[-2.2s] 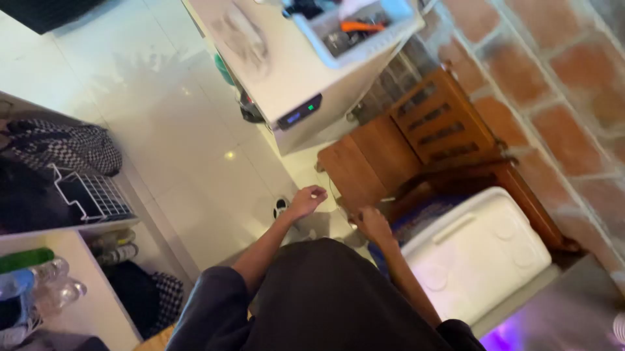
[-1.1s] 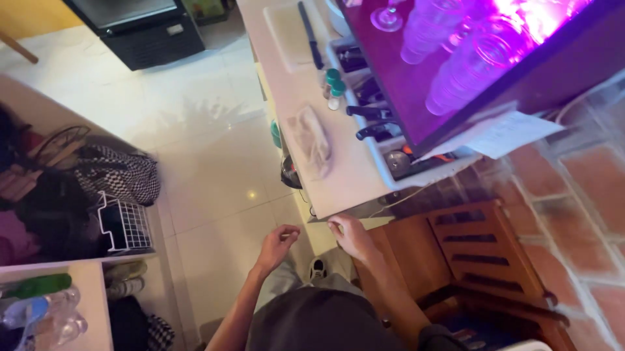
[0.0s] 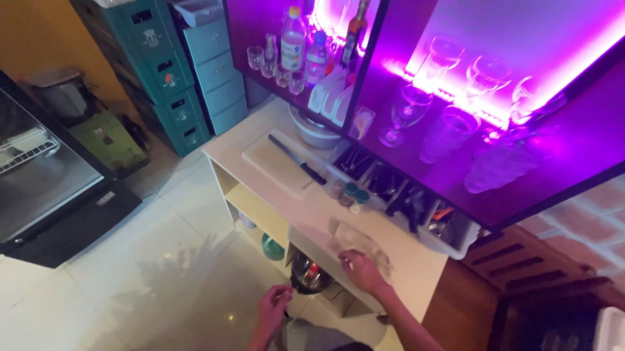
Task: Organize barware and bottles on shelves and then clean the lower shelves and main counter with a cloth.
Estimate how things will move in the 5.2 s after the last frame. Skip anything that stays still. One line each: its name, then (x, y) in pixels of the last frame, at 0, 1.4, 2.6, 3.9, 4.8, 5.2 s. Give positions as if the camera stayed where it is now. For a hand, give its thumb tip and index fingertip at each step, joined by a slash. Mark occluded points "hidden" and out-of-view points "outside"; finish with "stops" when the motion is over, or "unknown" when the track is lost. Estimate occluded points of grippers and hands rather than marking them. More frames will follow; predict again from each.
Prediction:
left hand: (287, 292)/(289, 288) (204, 259)/(209, 260) (202, 319)/(208, 317) (203, 236)/(208, 237) (271, 163)/(275, 165) (293, 165)/(298, 166)
right hand: (343, 262)/(341, 257) (240, 294)/(246, 292) (223, 332)/(229, 327) (229, 258)/(234, 258) (313, 186)/(326, 182) (347, 201)/(368, 188)

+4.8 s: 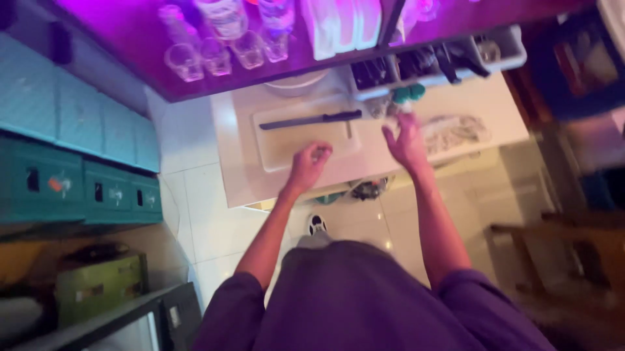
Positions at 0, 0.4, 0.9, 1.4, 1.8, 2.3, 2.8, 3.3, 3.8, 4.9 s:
green-capped shaker of white salt: (412, 98) (412, 98) (422, 99) (439, 108) (455, 102) (347, 85) (293, 28) (285, 25) (274, 20) (274, 20)
green-capped shaker of dark pepper: (397, 99) (397, 99) (400, 105) (403, 111) (406, 116) (285, 125) (242, 117) (244, 103) (259, 92) (295, 71)
left hand: (327, 153)/(328, 149) (348, 132)/(349, 128) (404, 102)/(414, 80) (408, 102)/(413, 94) (411, 125)/(414, 100) (289, 132)/(274, 107) (242, 122)/(230, 92) (243, 108)/(231, 73) (259, 99)/(247, 60) (197, 78)/(154, 65)
right hand: (383, 129)/(391, 114) (407, 108)/(423, 79) (416, 101)/(428, 79) (436, 112)/(450, 92) (450, 102)/(467, 78) (344, 90)/(352, 55) (283, 31)/outside (281, 28)/outside (283, 96)/(278, 62) (271, 82)/(275, 63)

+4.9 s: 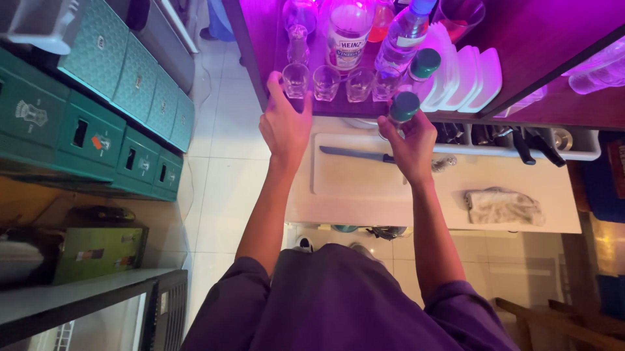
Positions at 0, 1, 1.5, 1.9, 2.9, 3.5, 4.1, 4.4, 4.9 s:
green-capped shaker of dark pepper: (400, 113) (400, 112) (393, 104) (393, 100) (384, 99) (389, 95) (392, 83) (392, 78) (390, 77)
clear shot glass: (326, 83) (326, 83) (319, 81) (320, 79) (317, 78) (314, 79) stops
clear shot glass: (359, 85) (359, 85) (359, 85) (353, 85) (343, 81) stops
clear shot glass: (385, 86) (385, 86) (385, 86) (385, 86) (385, 86) (364, 76) stops
left hand: (308, 95)/(276, 72) (340, 98)/(305, 78) (332, 95)/(297, 79) (352, 101)/(321, 90) (325, 95)/(301, 90) (333, 94)/(304, 86) (327, 98)/(308, 93) (345, 111)/(331, 106) (383, 158)/(375, 151)
right hand: (381, 120)/(390, 103) (381, 120)/(389, 109) (376, 113)/(384, 105) (376, 110)/(383, 100) (369, 110)/(377, 100) (372, 104)/(387, 93) (375, 97)/(401, 79) (375, 95)/(398, 88) (432, 155)/(444, 153)

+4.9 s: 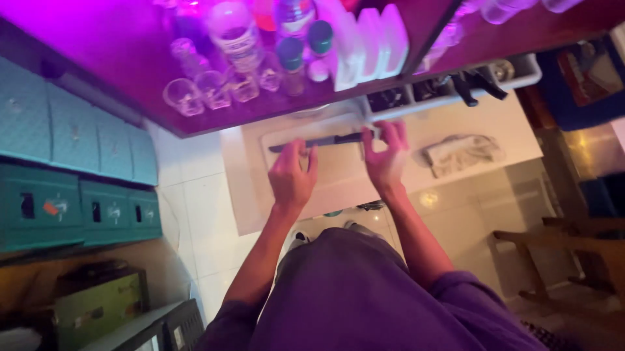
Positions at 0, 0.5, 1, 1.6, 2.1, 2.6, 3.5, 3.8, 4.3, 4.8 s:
green-capped shaker of white salt: (319, 51) (319, 51) (319, 51) (319, 51) (319, 51) (325, 48) (322, 60) (341, 73) (572, 56) (580, 5)
green-capped shaker of dark pepper: (291, 65) (291, 65) (291, 65) (291, 65) hidden hidden (293, 62) (323, 90) (568, 64) (571, 41)
small clear glass shaker: (389, 132) (395, 130) (409, 131) (509, 34) (500, 28) (499, 26) (514, 33) (551, 29) (580, 17) (583, 12)
left hand: (315, 148)/(303, 145) (355, 165)/(347, 157) (344, 174)/(336, 167) (349, 134)/(344, 133) (328, 47)/(326, 8) (337, 49)/(325, 13) (338, 56)/(322, 26) (356, 68)/(342, 36) (605, 52)/(612, 15) outside
right hand: (364, 130)/(374, 124) (385, 133)/(403, 117) (401, 133)/(411, 120) (495, 31)/(515, 21) (479, 35)/(498, 18) (476, 38)/(505, 13) (493, 44)/(518, 24) (530, 40)/(568, 18) (562, 34)/(593, 5) (566, 34)/outside

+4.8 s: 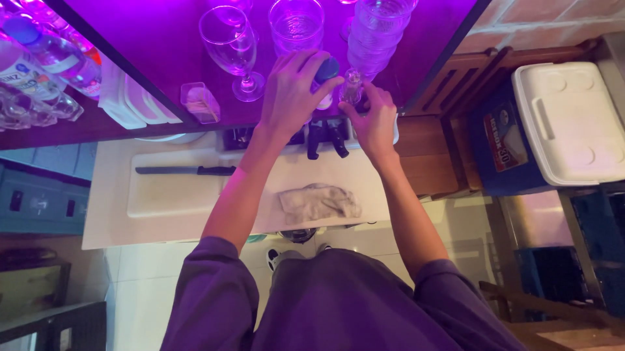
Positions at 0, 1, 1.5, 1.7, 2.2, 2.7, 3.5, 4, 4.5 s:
green-capped shaker of white salt: (325, 82) (329, 78) (328, 80) (328, 80) (328, 80) (336, 78) (351, 75) (361, 76) (353, 85)
green-capped shaker of dark pepper: (266, 116) (304, 77) (304, 88) (302, 84) (304, 83) (312, 83) (328, 80) (337, 81) (324, 91)
small clear glass shaker: (353, 88) (349, 85) (349, 86) (349, 85) (350, 85) (377, 87) (393, 82) stops
left hand: (339, 82)/(323, 53) (350, 85)/(324, 55) (319, 109)/(283, 86) (313, 106)/(289, 88) (321, 102)/(292, 81) (330, 101)/(303, 79) (347, 98)/(318, 71) (353, 100)/(335, 68) (344, 105)/(321, 81)
right hand: (340, 106)/(361, 76) (338, 103)/(359, 78) (338, 103)/(359, 80) (337, 103)/(358, 80) (339, 102)/(360, 81) (362, 100)/(384, 85) (373, 104)/(394, 93) (352, 104)/(368, 79) (341, 106)/(358, 87)

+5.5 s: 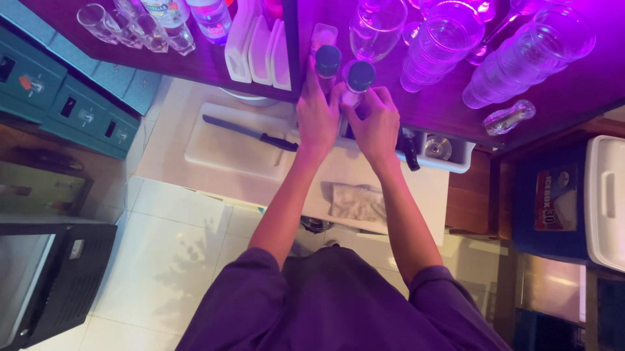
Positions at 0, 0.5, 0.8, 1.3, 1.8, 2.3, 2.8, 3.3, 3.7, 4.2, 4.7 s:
green-capped shaker of white salt: (356, 83) (328, 74) (315, 63) (319, 39) stops
green-capped shaker of dark pepper: (327, 68) (317, 55) (325, 18) stops
small clear glass shaker: (509, 118) (509, 118) (509, 118) (509, 118) (487, 120) (341, 97) (315, 80) (317, 79) (317, 75) stops
small clear plastic toothpick box: (323, 38) (323, 38) (323, 38) (323, 38) (323, 38) (323, 38) (323, 38) (323, 38) (334, 6) (335, 1) outside
left hand: (341, 85)/(306, 56) (326, 115)/(312, 84) (320, 118)/(306, 86) (330, 120)/(327, 91) (331, 111)/(326, 84) (314, 114)/(311, 89) (314, 119)/(313, 95) (325, 119)/(327, 90) (324, 112)/(326, 83) (326, 104)/(326, 79) (327, 106)/(326, 81)
right hand: (343, 106)/(358, 95) (322, 101)/(335, 87) (317, 94)/(325, 75) (443, 115)/(464, 112) (468, 121)/(485, 120) (332, 109)/(346, 90) (319, 101)/(331, 75) outside outside outside outside

